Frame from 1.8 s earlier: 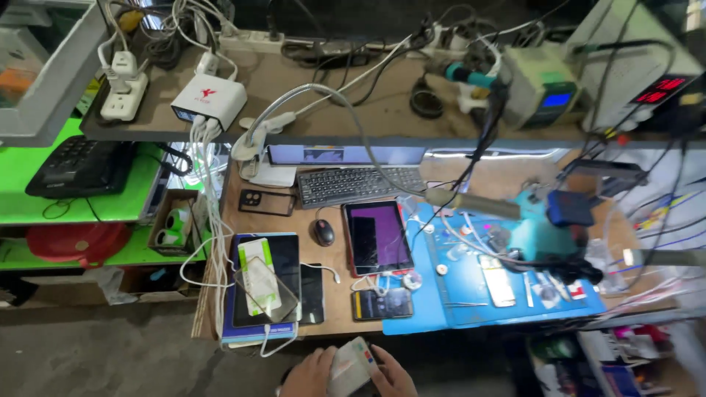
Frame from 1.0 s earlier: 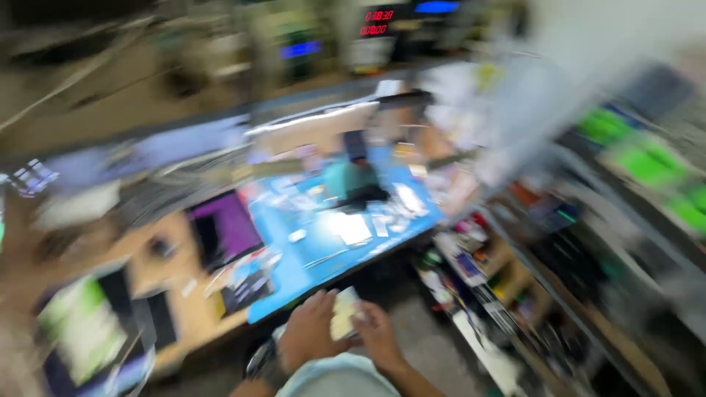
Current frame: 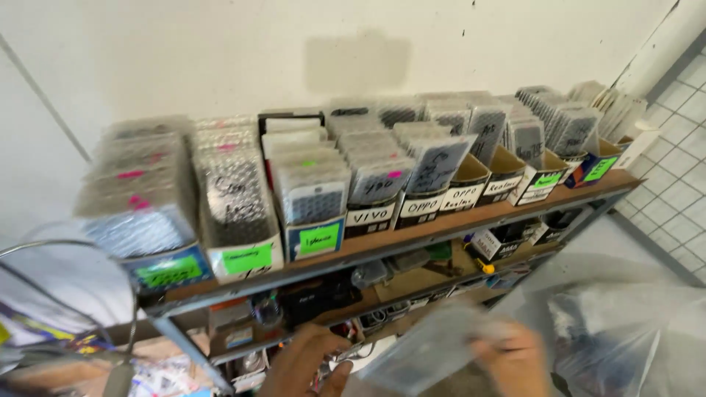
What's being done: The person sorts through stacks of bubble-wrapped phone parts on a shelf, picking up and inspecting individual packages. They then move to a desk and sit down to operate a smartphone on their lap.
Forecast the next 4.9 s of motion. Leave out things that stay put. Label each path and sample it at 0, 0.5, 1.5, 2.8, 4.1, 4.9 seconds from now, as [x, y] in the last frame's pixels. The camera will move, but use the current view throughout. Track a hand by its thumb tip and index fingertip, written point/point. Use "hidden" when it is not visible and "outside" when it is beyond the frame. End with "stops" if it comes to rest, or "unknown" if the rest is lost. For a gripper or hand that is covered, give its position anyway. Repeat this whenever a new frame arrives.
bubble-wrapped phone screen with orange flex cable: [425, 351] [525, 31] [445, 102] [463, 78] [392, 86] [417, 121]
bubble-wrapped screen marked C11: [399, 114] [399, 114] [402, 80] [405, 89] [407, 78] [404, 103]
left hand: [346, 354]/[351, 341] [395, 109]/[396, 111] [381, 53]/[387, 48] [385, 61]/[391, 60] [392, 68]/[391, 74] [377, 97]/[379, 107]
right hand: [482, 340]/[472, 339] [551, 35]/[551, 19] [468, 106]/[471, 88] [491, 65]/[482, 50] [401, 109]/[412, 113] [451, 124]/[426, 116]

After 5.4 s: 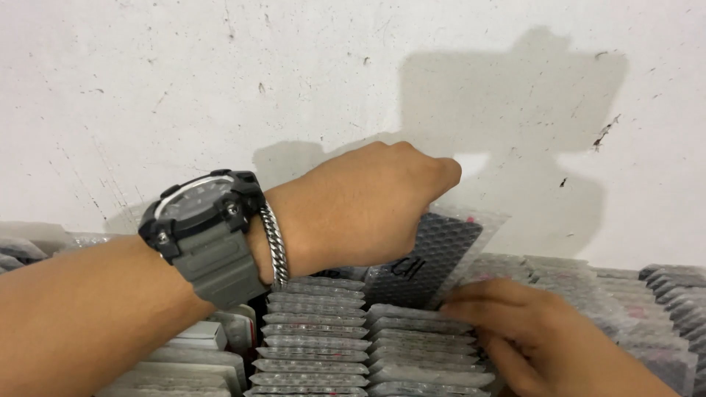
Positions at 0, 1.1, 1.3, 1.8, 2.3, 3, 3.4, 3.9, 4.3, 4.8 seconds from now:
bubble-wrapped screen marked C11: [430, 259] [413, 302] [417, 303] [417, 303] hidden hidden hidden hidden hidden hidden
bubble-wrapped screen with white sticker: hidden [427, 253] [423, 257] [439, 253] [426, 289] [421, 295] stops
bubble-wrapped screen marked Y19s/Y33s: hidden hidden hidden hidden hidden [443, 247] [442, 269] [457, 240] [457, 231] [470, 224]
left hand: [386, 207]/[406, 213] [391, 208]/[409, 209] [394, 203]/[398, 211] [391, 229]/[415, 200] [370, 255]/[368, 276] [418, 214]/[427, 213] [350, 251]/[353, 269] [358, 253]/[361, 274] [381, 192]/[400, 207] [382, 164]/[403, 176]
right hand: [480, 320]/[442, 310] [469, 317]/[438, 300] [494, 274]/[501, 243] [480, 251]/[475, 231] [467, 298]/[451, 286] [481, 246]/[481, 210] [501, 263]/[496, 243] [521, 228]/[528, 215] [532, 217]/[541, 211] [552, 215]/[560, 216]

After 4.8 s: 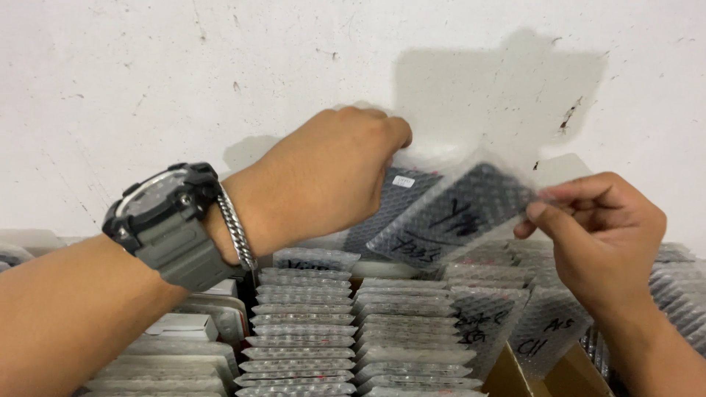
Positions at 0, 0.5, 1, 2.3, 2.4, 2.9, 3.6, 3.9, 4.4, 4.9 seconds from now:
bubble-wrapped screen marked Y19s/Y33s: [452, 215] [416, 266] [398, 272] hidden hidden hidden hidden hidden hidden hidden
bubble-wrapped screen with white sticker: [392, 204] [402, 217] [405, 240] hidden hidden hidden hidden hidden hidden hidden
bubble-wrapped screen marked 5G: [485, 325] [485, 325] [485, 325] [475, 323] [476, 327] [480, 328] [476, 337] [499, 365] outside outside
bubble-wrapped screen marked Realme 6/7: hidden hidden hidden hidden hidden [491, 291] [491, 291] [480, 317] stops
left hand: [360, 160]/[382, 171] [378, 149]/[401, 150] [380, 203]/[400, 198] [449, 291]/[426, 294] [438, 284]/[427, 292] [440, 291]/[433, 293] [451, 298]/[432, 298] [449, 297]/[438, 290] [444, 281]/[450, 294] [455, 278]/[467, 278]
right hand: [530, 202]/[538, 203] [471, 261]/[472, 248] [448, 277]/[437, 274] [498, 304]/[504, 296] [506, 307]/[514, 302] [521, 310]/[520, 306] [511, 324]/[507, 307] [550, 380]/[550, 375] [527, 308]/[516, 282] [522, 311]/[505, 277]

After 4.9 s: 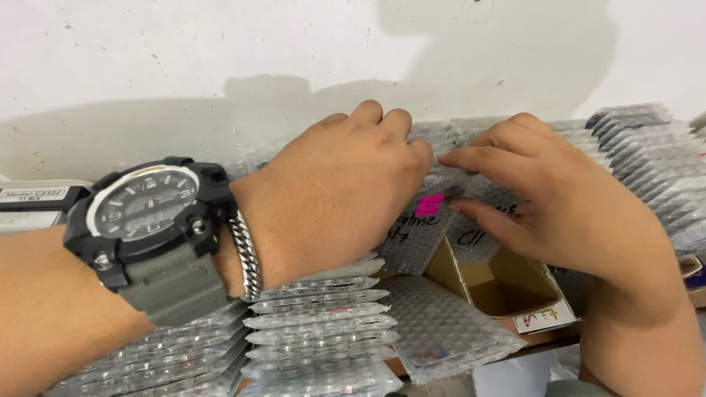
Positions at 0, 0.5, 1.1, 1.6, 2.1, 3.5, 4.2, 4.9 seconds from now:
bubble-wrapped screen marked Realme 6/7: [417, 226] [431, 260] [441, 314] [441, 314] [441, 314] [441, 314] hidden hidden
bubble-wrapped screen with pink sticker: hidden [411, 196] [411, 203] [417, 193] [417, 195] [429, 291] [429, 291] hidden
bubble-wrapped screen marked Realme 8 5G: hidden hidden hidden hidden hidden [400, 195] [408, 213] [422, 271]
bubble-wrapped screen marked Realme 10 4G: hidden hidden hidden hidden hidden hidden [413, 166] [403, 193]
left hand: [381, 179]/[398, 177] [349, 170]/[378, 163] [361, 177]/[381, 164] [334, 142]/[355, 133] [351, 159]/[343, 164] [351, 165]/[358, 169] [354, 169]/[378, 160] [350, 160]/[378, 157]
right hand: [462, 209]/[444, 171] [490, 258]/[492, 261] [455, 193]/[450, 147] [474, 167]/[464, 136] [478, 166]/[475, 145] [472, 202]/[467, 194] [453, 207]/[447, 203] [446, 185]/[434, 144]

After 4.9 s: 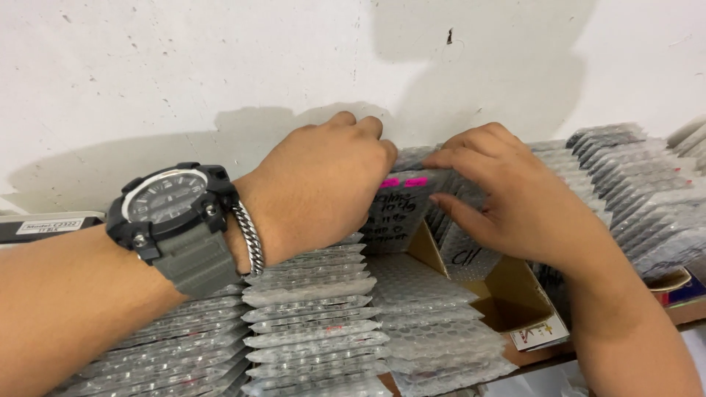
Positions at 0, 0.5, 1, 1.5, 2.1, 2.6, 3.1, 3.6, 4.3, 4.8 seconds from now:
bubble-wrapped screen marked Realme 10 4G: [397, 212] [409, 181] [415, 178] [418, 180] [413, 274] [413, 274] [413, 274] hidden hidden hidden
bubble-wrapped screen marked A96 5G: hidden hidden hidden hidden [408, 189] [411, 186] [416, 182] [414, 273] [414, 273] hidden
bubble-wrapped screen with pink sticker: hidden hidden hidden hidden hidden hidden hidden [398, 197] [405, 207] [412, 260]
bubble-wrapped screen with square pink sticker: hidden hidden hidden hidden hidden hidden hidden hidden [405, 163] [393, 187]
left hand: [345, 182]/[371, 178] [326, 168]/[330, 176] [335, 175]/[337, 188] [334, 170]/[344, 169] [345, 144]/[362, 144] [361, 150]/[382, 121] [329, 179]/[333, 186] [334, 154]/[352, 155] [371, 166]/[373, 171] [361, 172]/[347, 180]
right hand: [435, 202]/[422, 165] [468, 156]/[461, 140] [484, 141]/[470, 129] [485, 140]/[473, 135] [465, 201]/[458, 197] [463, 158]/[451, 144] [480, 149]/[470, 140] [465, 224]/[456, 219] [469, 194]/[448, 191] [473, 181]/[459, 176]

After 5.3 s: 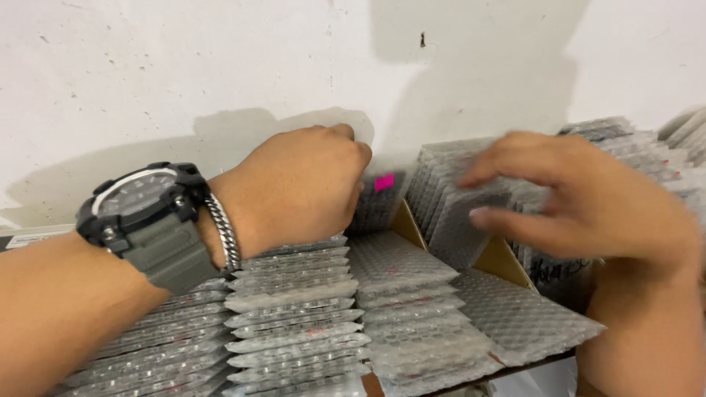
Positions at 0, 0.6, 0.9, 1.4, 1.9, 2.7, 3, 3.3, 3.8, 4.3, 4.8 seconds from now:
bubble-wrapped screen with square pink sticker: [378, 201] [417, 232] [414, 225] [398, 210] [398, 203] hidden hidden hidden hidden hidden hidden
bubble-wrapped screen marked A15 C11: [524, 314] [493, 294] [480, 239] [470, 233] [467, 233] [517, 312] stops
bubble-wrapped screen with white sticker: [463, 229] [463, 229] [463, 229] hidden hidden [487, 230] [481, 233] [479, 234] [491, 244] [509, 291] [509, 291]
bubble-wrapped screen marked C30: hidden hidden hidden hidden hidden hidden [483, 192] [483, 192] [478, 205] [476, 218] [503, 285]
left hand: [344, 186]/[332, 197] [393, 225]/[364, 226] [362, 228]/[365, 231] [355, 189]/[356, 196] [384, 173]/[397, 172] [430, 206]/[445, 218] [425, 201]/[435, 202] [427, 197]/[435, 196] [416, 188]/[424, 209] [433, 188]/[445, 208] [415, 185]/[426, 197]
right hand: [484, 228]/[462, 193] [554, 312]/[538, 299] [536, 229]/[528, 224] [523, 219]/[504, 185] [534, 209]/[523, 197] [536, 218]/[523, 193] [536, 216]/[529, 207] [537, 215]/[528, 206] [555, 243]/[541, 236] [531, 206]/[516, 172] [543, 214]/[533, 197]

